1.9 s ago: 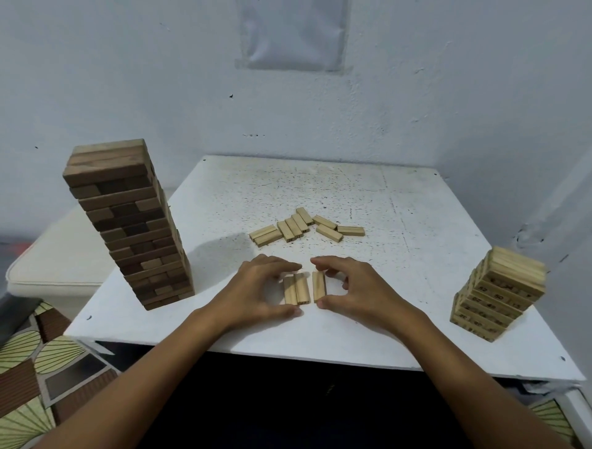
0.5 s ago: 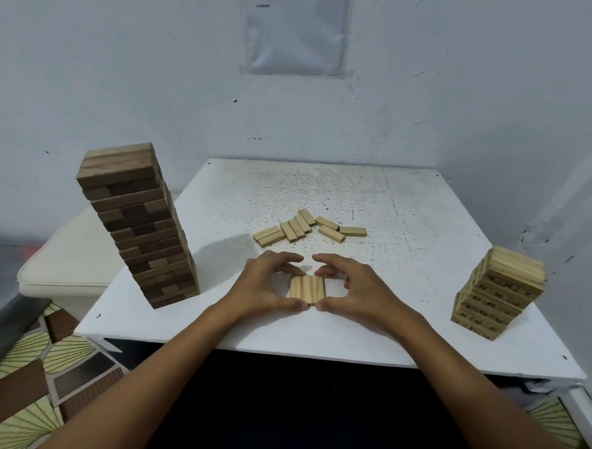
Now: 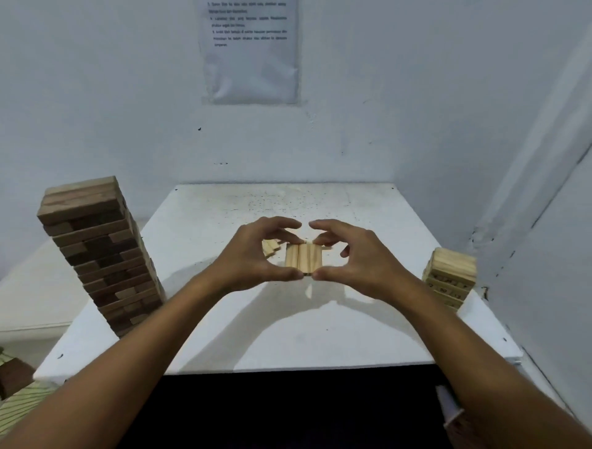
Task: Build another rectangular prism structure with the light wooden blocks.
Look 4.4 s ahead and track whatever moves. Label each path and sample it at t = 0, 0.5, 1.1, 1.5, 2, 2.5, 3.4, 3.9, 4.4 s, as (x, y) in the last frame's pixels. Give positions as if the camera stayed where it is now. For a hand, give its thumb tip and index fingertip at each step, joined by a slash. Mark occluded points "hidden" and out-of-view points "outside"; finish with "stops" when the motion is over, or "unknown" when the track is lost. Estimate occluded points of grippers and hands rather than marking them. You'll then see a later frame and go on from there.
three light wooden blocks: (303, 257) (409, 227) (458, 253) (458, 258) stops
left hand: (305, 276)/(301, 228) (403, 247)/(407, 194) (455, 265)/(457, 222) (453, 270)/(458, 227) (454, 270)/(461, 231) (456, 271)/(461, 233) (460, 259)/(458, 231) (328, 238)/(324, 222) (263, 283)/(258, 262)
right hand: (312, 276)/(309, 224) (415, 245)/(422, 187) (466, 270)/(474, 217) (465, 274)/(474, 222) (468, 276)/(478, 223) (466, 277)/(477, 224) (468, 269)/(479, 218) (362, 234)/(363, 199) (301, 258)/(300, 238)

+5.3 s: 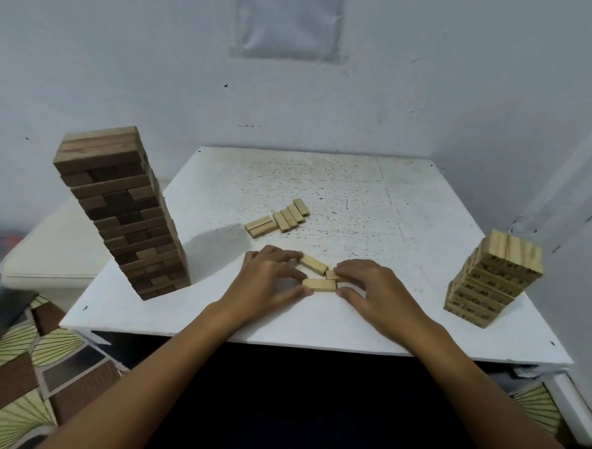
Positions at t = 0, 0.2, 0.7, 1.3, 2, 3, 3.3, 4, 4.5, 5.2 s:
three light wooden blocks: (320, 275) (319, 274) (311, 264) (306, 283) stops
left hand: (311, 290)/(307, 280) (302, 281)/(302, 271) (297, 276)/(295, 264) (310, 300)/(300, 278) (305, 301)/(304, 284) (263, 243)/(276, 220) (273, 243)/(279, 225) (296, 298)/(296, 263) (296, 296)/(298, 274) (292, 299)/(295, 262)
right hand: (338, 287)/(332, 270) (351, 275)/(342, 270) (336, 253)/(321, 250) (320, 293)/(316, 287) (316, 300)/(314, 284) (349, 232)/(332, 219) (336, 241)/(327, 222) (315, 295)/(314, 243) (315, 301)/(315, 243) (316, 303)/(315, 246)

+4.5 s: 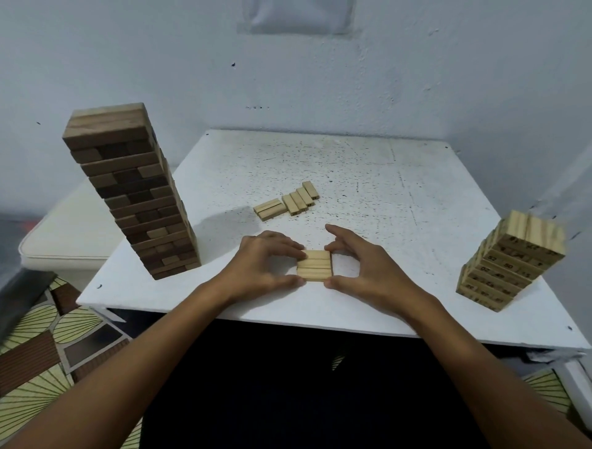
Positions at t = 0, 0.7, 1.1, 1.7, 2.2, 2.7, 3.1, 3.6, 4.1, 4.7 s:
three light wooden blocks: (314, 265) (315, 265) (315, 265) (362, 188) (546, 191) (550, 221) (545, 224) stops
left hand: (306, 278)/(308, 256) (301, 280)/(304, 244) (301, 281)/(307, 247) (342, 206)/(350, 161) (522, 206)/(523, 157) (526, 227)/(536, 191) (520, 228)/(531, 196) (520, 230)/(530, 198) (518, 231)/(529, 200) (511, 205)/(516, 182)
right hand: (325, 283)/(325, 225) (326, 285)/(325, 228) (326, 282)/(323, 232) (370, 211)/(376, 148) (547, 215)/(573, 149) (551, 240)/(580, 181) (548, 244)/(577, 184) (553, 247)/(575, 187) (546, 247)/(579, 182) (564, 212)/(573, 168)

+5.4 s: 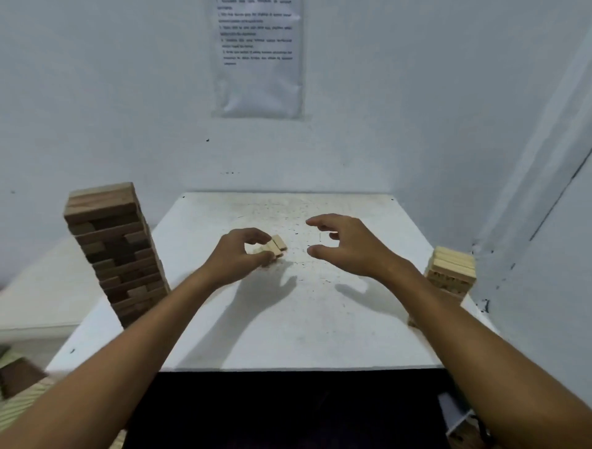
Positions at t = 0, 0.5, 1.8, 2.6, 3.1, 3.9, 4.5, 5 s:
three light wooden blocks: (247, 260) (247, 260) (247, 288) (264, 305) (265, 308) (261, 311) (263, 308) (265, 318)
left hand: (271, 254)/(271, 240) (251, 284)/(243, 255) (249, 301)/(249, 306) (263, 317)/(268, 298) (269, 322)/(266, 296) (270, 324)/(265, 301) (270, 322)/(265, 300) (271, 332)/(269, 311)
right hand: (309, 248)/(306, 220) (263, 273)/(264, 248) (281, 303)/(282, 289) (291, 312)/(277, 285) (276, 322)/(269, 292) (282, 293)/(279, 276) (276, 314)/(271, 307) (276, 329)/(270, 318)

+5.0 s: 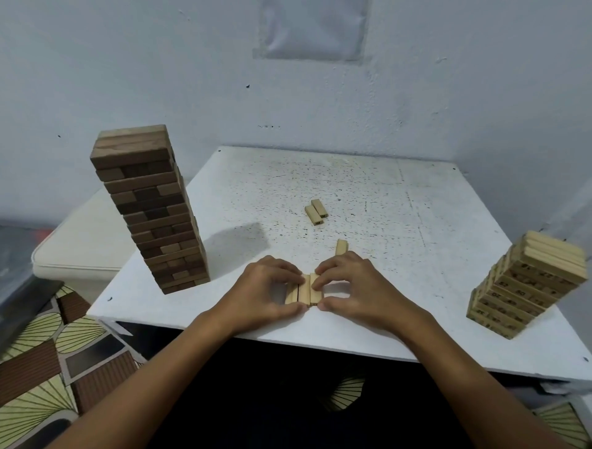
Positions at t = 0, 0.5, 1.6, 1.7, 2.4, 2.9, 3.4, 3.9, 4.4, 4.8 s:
three light wooden blocks: (304, 290) (305, 290) (387, 203) (416, 193) (574, 234) (567, 248) (564, 250) stops
left hand: (311, 307)/(309, 283) (308, 310)/(311, 262) (379, 225)/(380, 168) (412, 218)/(410, 156) (573, 250)/(574, 196) (557, 259)/(568, 211) (554, 260)/(564, 215) (549, 259)/(560, 217) (552, 259)/(561, 216) (446, 215)/(440, 193)
right hand: (315, 303)/(309, 291) (315, 308)/(308, 261) (395, 222)/(394, 170) (422, 214)/(423, 160) (577, 256)/outside (574, 269)/(589, 217) (573, 271)/(585, 220) (572, 272)/(587, 217) (574, 264)/(587, 209) (508, 219)/(516, 168)

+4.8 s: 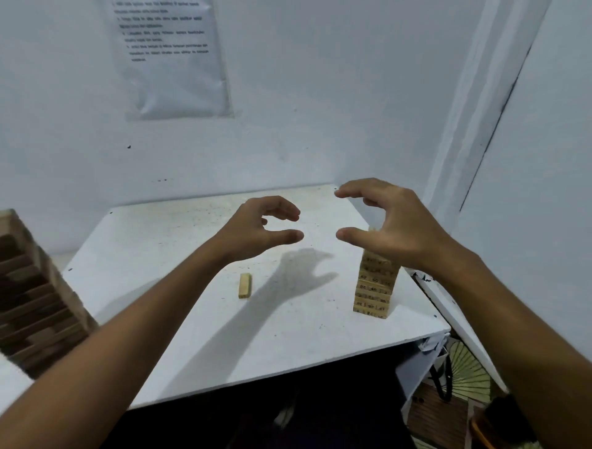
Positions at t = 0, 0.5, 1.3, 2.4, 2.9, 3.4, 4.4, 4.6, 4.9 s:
three light wooden blocks: (218, 253) (218, 253) (216, 266) (216, 322) (215, 323) (216, 324) (213, 321) stops
left hand: (303, 235)/(299, 218) (219, 280)/(215, 261) (221, 274)/(222, 282) (208, 339)/(211, 308) (213, 340)/(214, 309) (215, 341)/(215, 308) (221, 335)/(219, 284) (215, 334)/(221, 285) (177, 291)/(183, 271)
right hand: (335, 230)/(333, 191) (245, 294)/(240, 272) (242, 284)/(240, 268) (222, 336)/(214, 310) (222, 341)/(214, 307) (230, 338)/(218, 301) (228, 331)/(223, 311) (229, 311)/(228, 299) (239, 272)/(242, 253)

